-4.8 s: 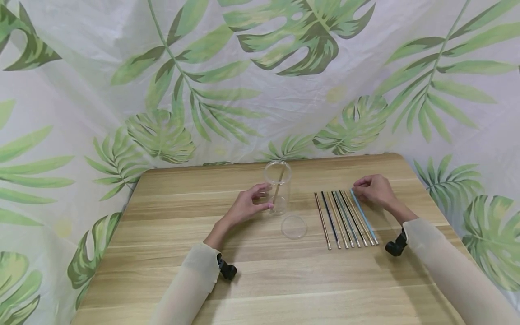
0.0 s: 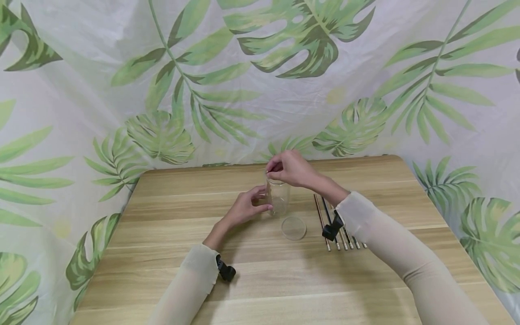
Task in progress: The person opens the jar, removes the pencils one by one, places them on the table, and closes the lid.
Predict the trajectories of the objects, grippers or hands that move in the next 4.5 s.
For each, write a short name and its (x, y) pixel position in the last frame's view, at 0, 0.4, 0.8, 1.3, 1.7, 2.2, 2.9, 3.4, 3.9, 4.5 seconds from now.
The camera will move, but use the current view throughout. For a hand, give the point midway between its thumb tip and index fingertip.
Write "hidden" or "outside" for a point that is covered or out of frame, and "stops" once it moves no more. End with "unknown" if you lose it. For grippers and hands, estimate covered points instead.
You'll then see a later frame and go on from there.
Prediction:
yellow pencil: (269, 192) (268, 189) (271, 184) (273, 177) (277, 172) (281, 163) (307, 143) (332, 156) (348, 174) (363, 194)
right hand: (257, 175) (259, 171) (262, 163) (266, 155) (273, 146) (284, 132) (312, 113) (329, 125) (335, 143) (344, 169)

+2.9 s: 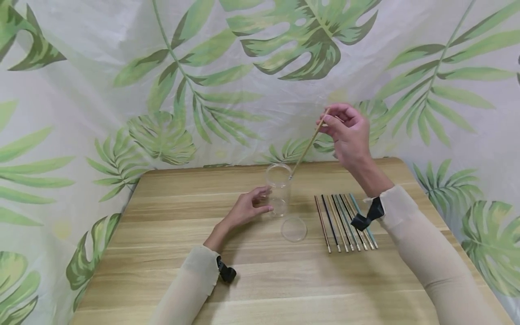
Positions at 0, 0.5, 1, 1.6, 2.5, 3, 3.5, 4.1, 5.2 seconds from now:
yellow pencil: (309, 145) (334, 158) (350, 177) (364, 196) (372, 219) stops
right hand: (314, 115) (331, 127) (337, 145) (345, 171) (352, 189) (350, 192) (348, 194) stops

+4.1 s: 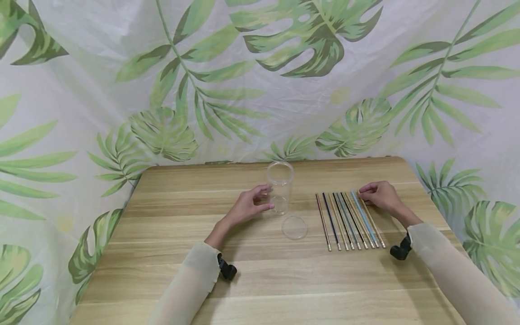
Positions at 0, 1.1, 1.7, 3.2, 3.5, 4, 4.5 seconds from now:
clear round jar lid: (294, 227) (294, 227) (294, 227) (295, 227) (294, 226) (295, 227) (301, 217)
right hand: (348, 194) (348, 193) (325, 192) (287, 225) (286, 225) (288, 225) (294, 215)

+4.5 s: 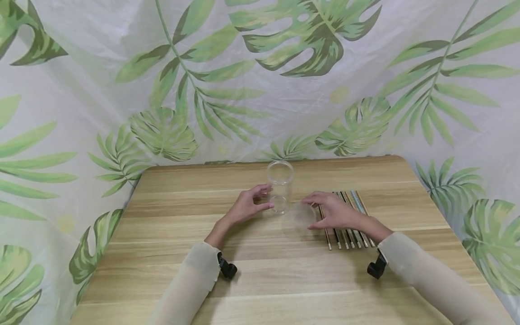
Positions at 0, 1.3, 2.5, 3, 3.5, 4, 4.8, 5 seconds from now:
clear round jar lid: (301, 216) (296, 168) (281, 172) stops
right hand: (294, 214) (289, 170) (274, 172) (273, 165) (273, 169) (274, 171) (276, 166) (276, 167)

